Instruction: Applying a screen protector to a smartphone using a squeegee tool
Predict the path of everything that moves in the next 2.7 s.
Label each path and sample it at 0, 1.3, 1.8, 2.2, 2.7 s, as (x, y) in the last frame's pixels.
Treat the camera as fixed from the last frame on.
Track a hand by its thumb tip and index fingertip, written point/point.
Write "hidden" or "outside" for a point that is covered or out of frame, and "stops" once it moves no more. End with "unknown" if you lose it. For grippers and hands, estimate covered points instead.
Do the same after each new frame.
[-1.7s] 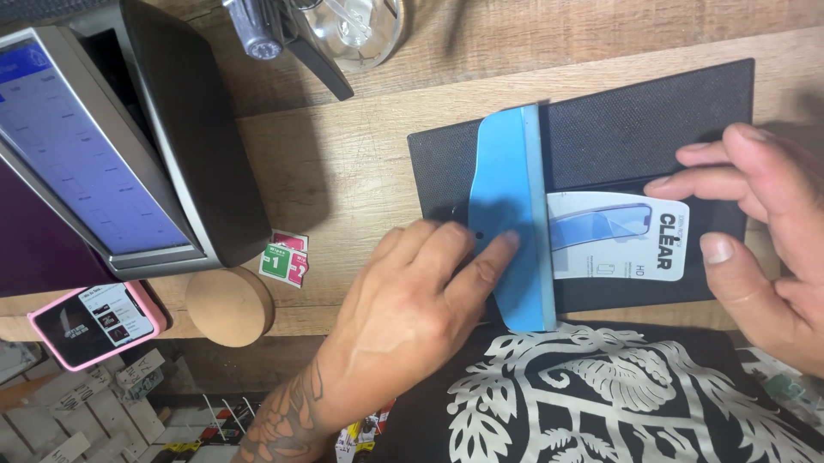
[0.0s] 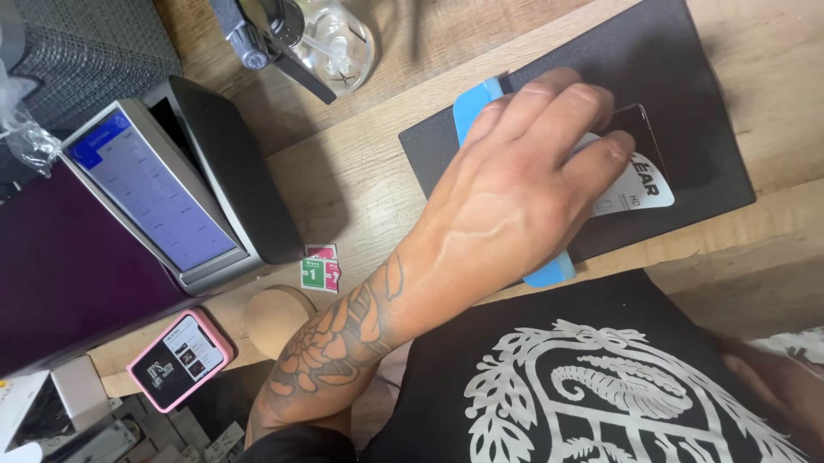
blue squeegee: (509, 180) (516, 172) (529, 169) (538, 163) (533, 154)
screen protector with CLEAR label: (605, 180) (538, 202) (533, 201) (548, 191) (553, 184)
left hand: (606, 164)/(616, 139) (530, 249)/(527, 224) (526, 237)/(542, 206) (539, 233)/(547, 201) (536, 226)/(541, 200)
right hand: (731, 349)/(702, 329) (541, 278)/(539, 227) (534, 288)/(533, 225) (543, 266)/(545, 221) (587, 245)/(549, 210)

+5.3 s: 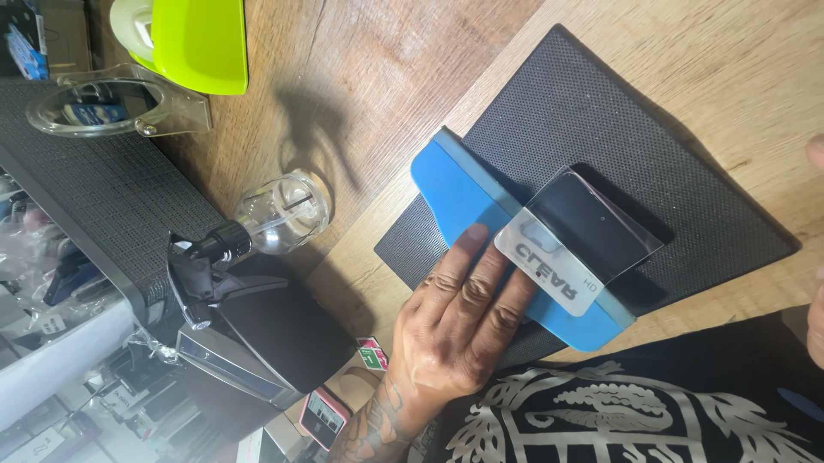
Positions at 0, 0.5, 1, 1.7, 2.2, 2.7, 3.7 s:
blue squeegee: (515, 244) (530, 237) (548, 230) (552, 222) (555, 216) (566, 210) (442, 277)
screen protector with CLEAR label: (547, 260) (568, 249) (593, 241) (603, 230) (614, 220) (590, 233) (543, 258)
clear backing film: (595, 225) (623, 211) (662, 196) (670, 188) (669, 189) (670, 189) (649, 195)
left hand: (503, 299)/(529, 265) (518, 295)/(549, 255) (541, 297)/(565, 251) (550, 298)/(567, 241) (548, 291)/(575, 241) (564, 278)/(589, 231) (424, 326)/(449, 290)

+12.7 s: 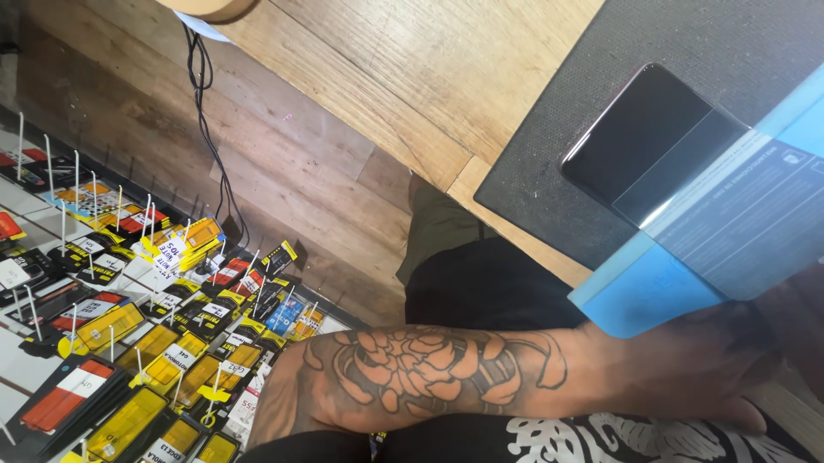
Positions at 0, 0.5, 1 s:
blue squeegee: (721, 219) (706, 212) (698, 190)
screen protector with CLEAR label: (740, 212) (719, 196) (691, 177)
left hand: (752, 433)/(775, 344) (763, 429)/(767, 343) (761, 437)/(804, 319)

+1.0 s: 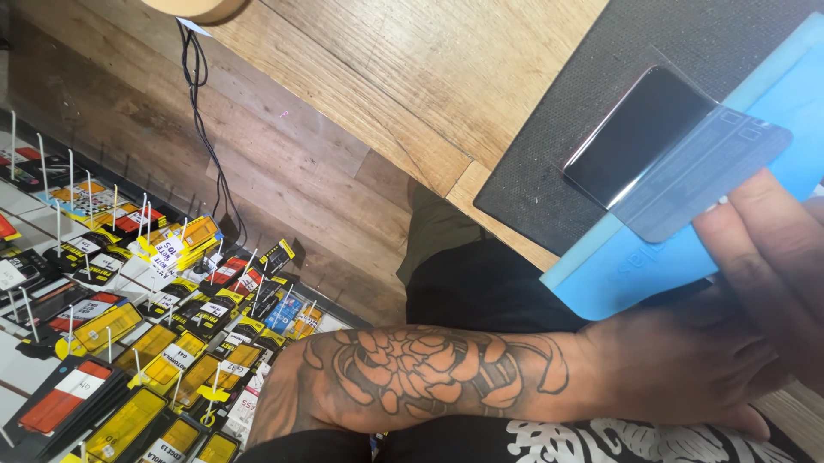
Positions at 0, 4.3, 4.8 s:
blue squeegee: (702, 186) (791, 129) outside
screen protector with CLEAR label: (695, 174) (754, 211) (754, 211)
left hand: (764, 438)/(810, 319) (777, 160)/(761, 164) outside

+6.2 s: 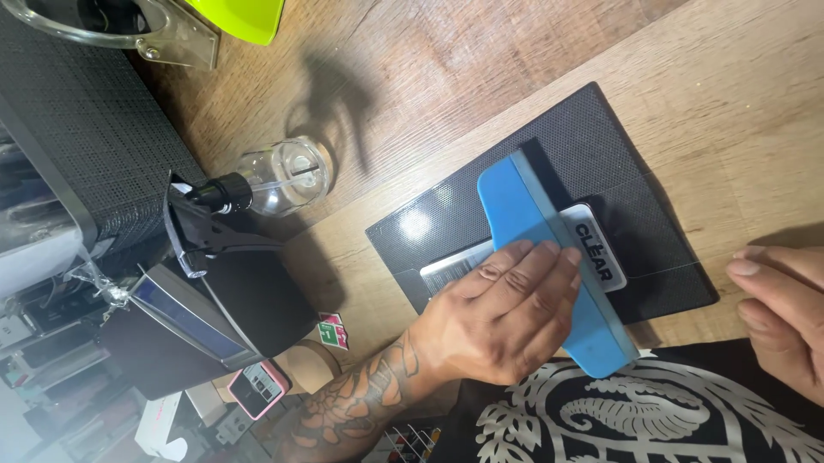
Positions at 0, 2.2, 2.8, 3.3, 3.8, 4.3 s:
blue squeegee: (554, 264) (563, 296) (544, 215) (503, 243) (507, 273) (511, 306)
left hand: (570, 300)/(574, 285) (490, 364)/(504, 346) (511, 363)/(510, 325) (511, 371)/(510, 330) (380, 347)/(378, 308) (400, 334)/(406, 298)
right hand: (753, 304)/(735, 260) (640, 287)/(587, 264) (617, 200)/(553, 197) (553, 228)/(517, 225) (553, 275)/(493, 248) (551, 303)/(499, 283)

